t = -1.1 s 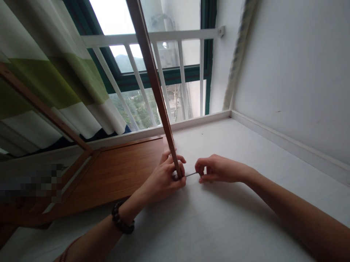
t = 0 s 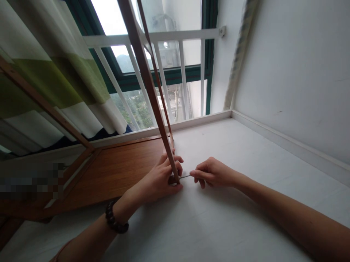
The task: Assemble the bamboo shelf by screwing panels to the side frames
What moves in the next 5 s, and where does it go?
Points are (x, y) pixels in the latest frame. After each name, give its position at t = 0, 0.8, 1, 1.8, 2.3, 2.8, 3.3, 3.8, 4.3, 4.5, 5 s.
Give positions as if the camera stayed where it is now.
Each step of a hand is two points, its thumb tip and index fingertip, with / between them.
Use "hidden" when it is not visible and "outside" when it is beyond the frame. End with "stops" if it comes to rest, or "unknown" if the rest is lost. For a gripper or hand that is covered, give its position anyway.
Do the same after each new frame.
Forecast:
bamboo side frame: (155, 91) (156, 93) (155, 94) (156, 94) (157, 94) (154, 94) (163, 95) (166, 97) (164, 97) stops
left hand: (177, 185)/(180, 179) (170, 177)/(180, 174) (170, 178)/(180, 175) (169, 178)/(180, 176) (170, 178)/(180, 175) (169, 178)/(180, 174) (173, 179)/(185, 165) stops
right hand: (192, 175)/(197, 185) (189, 171)/(192, 181) (190, 173)/(190, 180) (191, 165)/(194, 166) (192, 167)/(191, 169) (189, 169)/(191, 171) (192, 181)/(187, 178) (189, 176)/(188, 174) (194, 181)/(188, 176) (190, 173)/(191, 179) (191, 177)/(189, 171)

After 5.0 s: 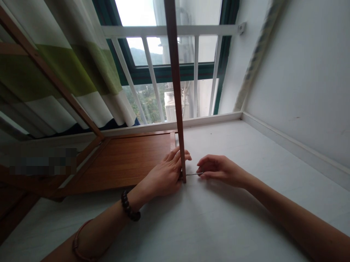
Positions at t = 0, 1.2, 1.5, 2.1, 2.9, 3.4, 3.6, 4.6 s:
left hand: (180, 175)/(194, 163) (179, 175)/(193, 163) (178, 175)/(192, 163) (179, 176)/(193, 164) (176, 174)/(181, 165) (174, 176)/(185, 157) (177, 174)/(185, 156) (175, 175)/(182, 156)
right hand: (200, 175)/(197, 169) (204, 179)/(195, 173) (204, 181)/(195, 175) (196, 166)/(197, 178) (195, 168)/(197, 178) stops

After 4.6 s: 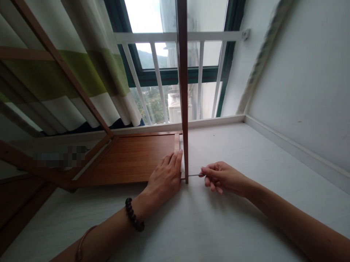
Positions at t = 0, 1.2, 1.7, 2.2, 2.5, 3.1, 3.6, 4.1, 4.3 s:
small metal hex key: (195, 175) (196, 173) (193, 171) (196, 164) (195, 161) (193, 160) (195, 160) (192, 159) (192, 158)
bamboo side frame: (184, 92) (179, 93) (178, 93) (183, 88) (183, 85) (186, 81) (186, 83) stops
left hand: (179, 173)/(186, 155) (180, 173)/(184, 165) (179, 171)/(183, 162) (181, 165)/(183, 161) (182, 163)/(184, 157) stops
right hand: (201, 168)/(200, 177) (201, 176)/(196, 171) (202, 176)/(196, 173) (196, 154)/(195, 163) (199, 158)/(194, 156) (196, 158)/(195, 153) (200, 161)/(199, 159) (195, 155)/(194, 157) (200, 162)/(194, 157)

